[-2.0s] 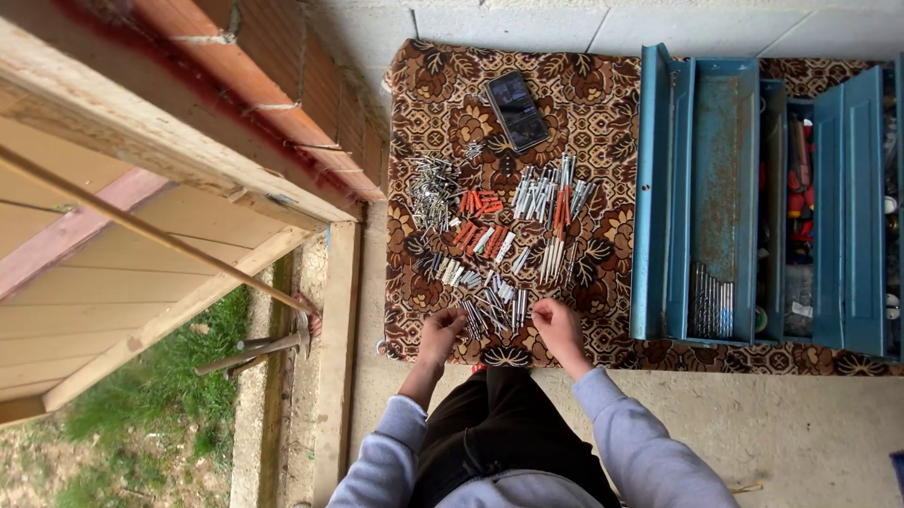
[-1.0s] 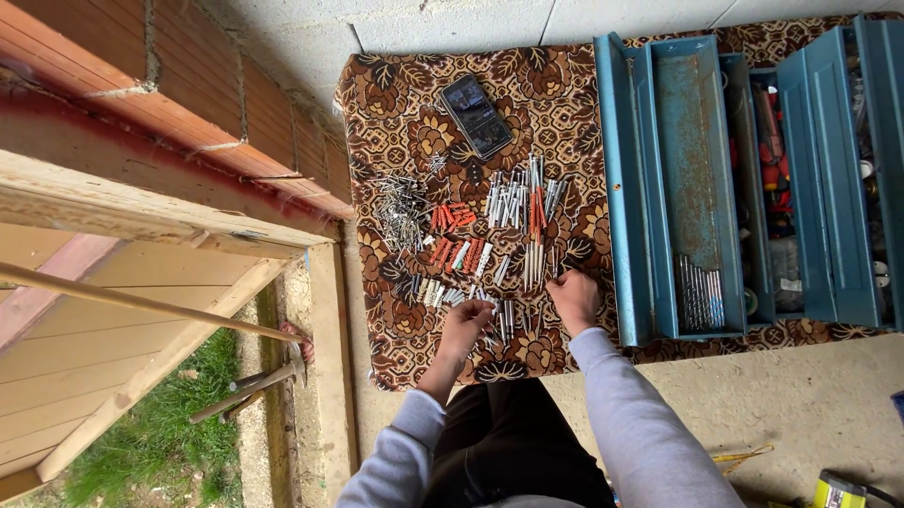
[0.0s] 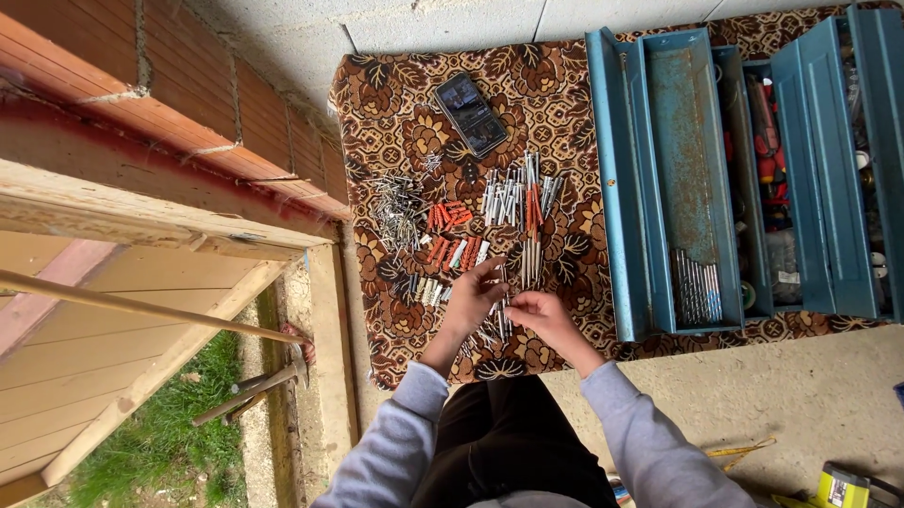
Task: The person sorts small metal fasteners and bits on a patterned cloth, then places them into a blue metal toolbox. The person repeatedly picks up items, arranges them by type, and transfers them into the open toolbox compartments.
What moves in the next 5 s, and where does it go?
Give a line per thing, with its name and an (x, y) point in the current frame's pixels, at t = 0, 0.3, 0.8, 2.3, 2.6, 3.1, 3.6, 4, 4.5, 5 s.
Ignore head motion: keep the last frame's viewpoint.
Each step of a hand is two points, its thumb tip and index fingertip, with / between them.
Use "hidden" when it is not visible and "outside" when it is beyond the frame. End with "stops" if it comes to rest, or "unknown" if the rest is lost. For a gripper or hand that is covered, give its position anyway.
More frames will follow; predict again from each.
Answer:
silver twist drill bit: (504, 294) (503, 288) (503, 274) (638, 337) (646, 332) (671, 334) (688, 309) (663, 305) hidden hidden
left hand: (504, 288)/(503, 260) (503, 285)/(501, 259) (498, 259)/(487, 238) (640, 320)/(637, 297) (649, 315)/(644, 293) (670, 317)/(675, 297) (635, 303)/(646, 291) (628, 309)/(638, 300) (616, 309)/(624, 301) (577, 306)/(581, 297)
right hand: (507, 315)/(504, 311) (508, 312)/(504, 309) (507, 319)/(504, 296) (626, 331)/(625, 320) (638, 334)/(631, 327) (675, 342)/(675, 323) (687, 331)/(685, 315) (659, 325)/(663, 314) (655, 326)/(654, 316) (675, 319)/(674, 317)

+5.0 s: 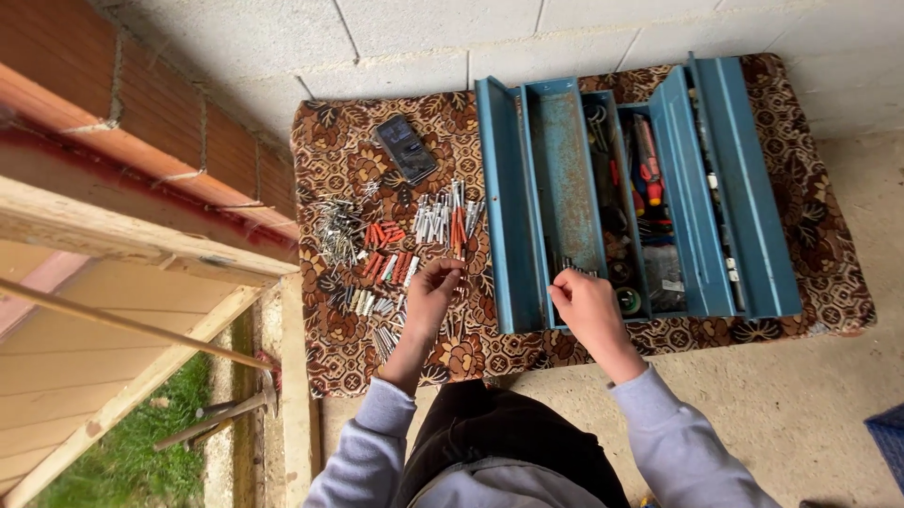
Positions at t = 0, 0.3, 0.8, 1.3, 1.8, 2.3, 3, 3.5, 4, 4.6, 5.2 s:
thin metal drill bit: hidden hidden hidden (465, 299) (445, 292) (429, 300) (565, 278) (572, 286) hidden hidden hidden
left hand: (459, 275)/(465, 268) (415, 286)/(420, 281) (407, 309)/(407, 305) (409, 304)/(414, 305) (411, 295)/(417, 291) (425, 285)/(422, 269) (520, 305)/(524, 288) (527, 306)/(536, 297) (495, 297)/(498, 288) (362, 331)/(361, 326) (362, 342)/(359, 334)
right hand: (552, 289)/(553, 288) (478, 304)/(473, 301) (446, 291)/(450, 285) (462, 286)/(470, 281) (453, 291)/(455, 285) (434, 309)/(429, 306) (565, 296)/(567, 289) (570, 306)/(570, 301) (552, 285)/(555, 283) (412, 317)/(408, 311) (403, 320)/(401, 311)

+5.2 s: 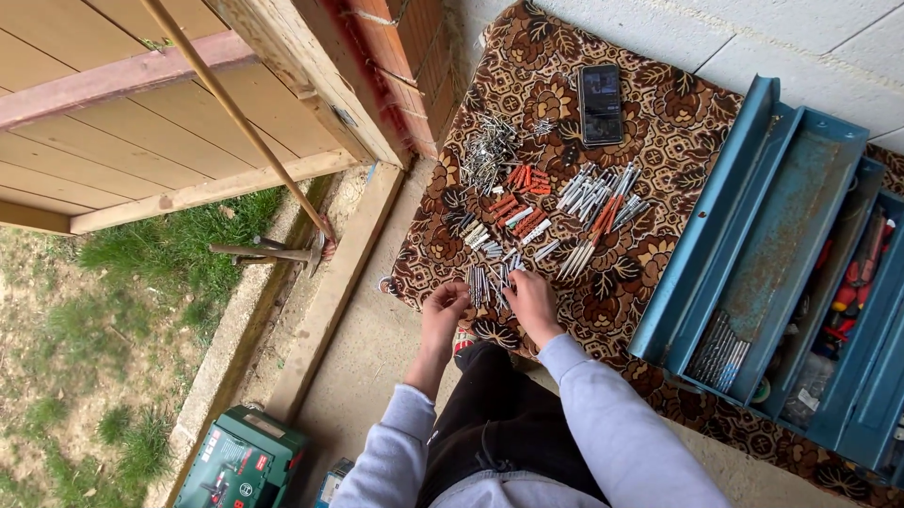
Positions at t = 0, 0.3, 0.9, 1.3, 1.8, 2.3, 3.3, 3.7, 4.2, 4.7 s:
slim steel drill bit: hidden hidden hidden hidden hidden hidden (502, 281) (504, 285) (515, 286) (593, 309)
left hand: (468, 297)/(467, 287) (472, 294)/(471, 286) (481, 284)/(478, 279) (484, 287)/(489, 285) (491, 285)/(496, 283) (472, 284)/(480, 282) (463, 289)/(468, 287) (472, 290)/(477, 288) (519, 277)/(518, 276) (606, 310)/(600, 300)
right hand: (506, 292)/(508, 282) (504, 292)/(505, 286) (485, 297)/(486, 293) (560, 299)/(560, 294) (559, 297)/(560, 294) (541, 295)/(541, 290) (508, 289)/(515, 287) (506, 293)/(514, 294) (514, 294)/(519, 292) (589, 324)/(585, 319)

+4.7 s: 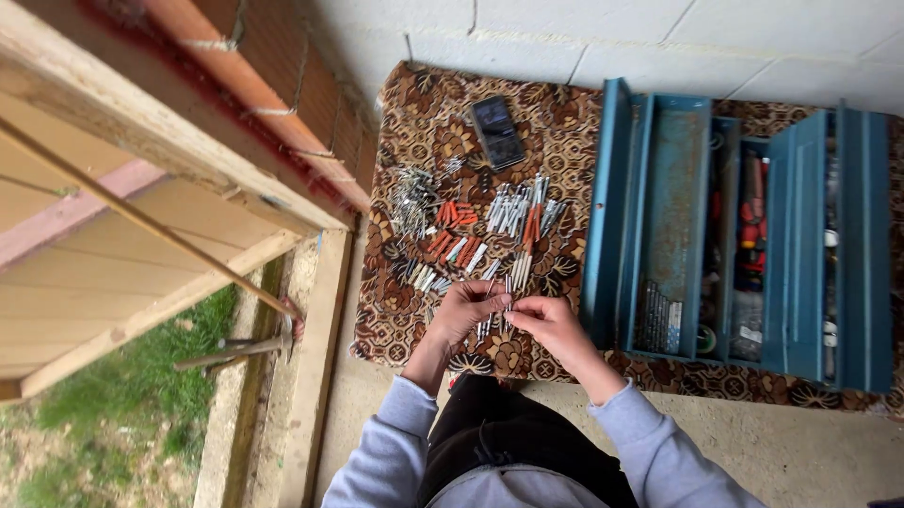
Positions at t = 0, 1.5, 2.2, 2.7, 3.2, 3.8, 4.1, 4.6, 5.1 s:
slim steel drill bit: (507, 299) (655, 332) (654, 334) (651, 332) (679, 326) (670, 343) hidden hidden hidden
left hand: (517, 296)/(512, 290) (636, 317)/(634, 315) (630, 305)/(626, 309) (627, 304)/(625, 305) (659, 327)/(680, 306) (644, 313)/(665, 292) (620, 311)/(647, 296) (621, 312)/(639, 297) (579, 293)/(591, 280)
right hand: (506, 313)/(504, 311) (658, 353)/(661, 345) (660, 358)/(661, 348) (650, 353)/(647, 362) (694, 341)/(697, 327) (674, 324)/(671, 314) (647, 319)/(639, 322) (646, 319)/(647, 312) (643, 310)/(633, 308)

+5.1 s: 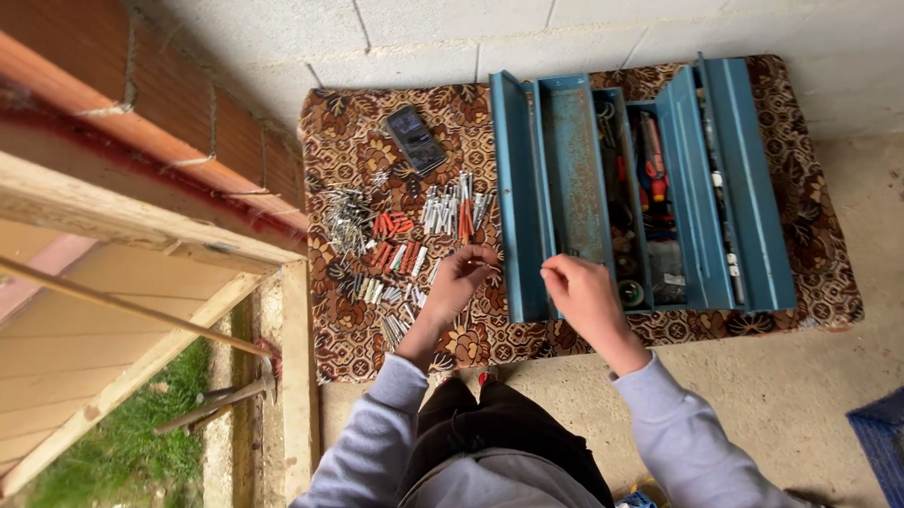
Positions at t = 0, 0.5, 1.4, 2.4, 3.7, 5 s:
short silver drill bit: hidden hidden (408, 299) (407, 298) (413, 290) (562, 287)
left hand: (487, 270)/(496, 256) (373, 280)/(377, 272) (393, 325)/(392, 320) (396, 318)/(384, 317) (412, 264)/(408, 254) (509, 265)/(515, 264)
right hand: (548, 274)/(540, 274) (421, 298)/(416, 297) (413, 308)/(410, 307) (409, 309)/(415, 312) (416, 296)/(416, 290) (561, 306)/(565, 310)

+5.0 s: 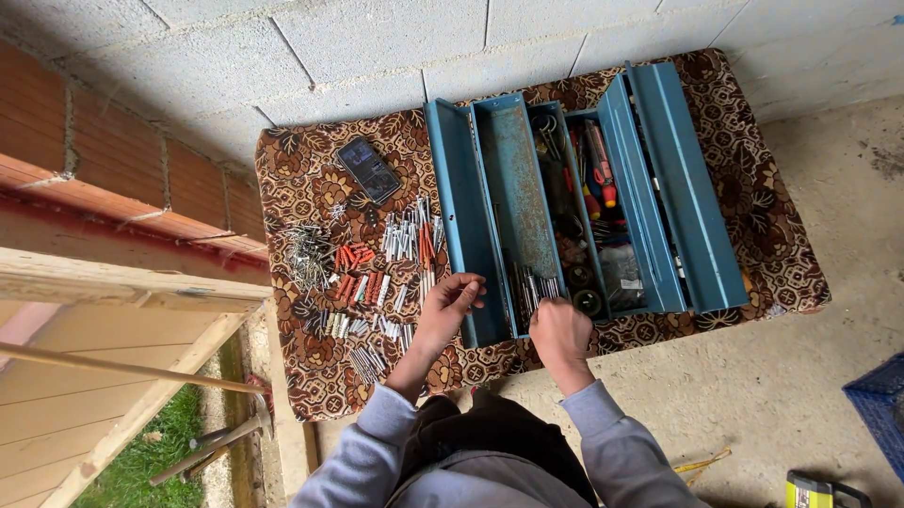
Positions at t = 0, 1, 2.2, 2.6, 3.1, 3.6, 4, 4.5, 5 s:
left hand: (477, 283)/(484, 282) (403, 289)/(404, 284) (380, 261)/(387, 264) (384, 252)/(390, 255) (396, 254)/(402, 257) (400, 257)/(405, 259) (401, 253)/(406, 254) (403, 238)/(410, 239) (405, 227)/(409, 223)
right hand: (537, 315)/(543, 319) (417, 313)/(414, 312) (440, 225)/(451, 225) (439, 226)/(450, 227) (436, 227)/(445, 228) (449, 232)/(455, 234) (442, 235)/(450, 236) (439, 233)/(444, 236) (402, 240)/(405, 240)

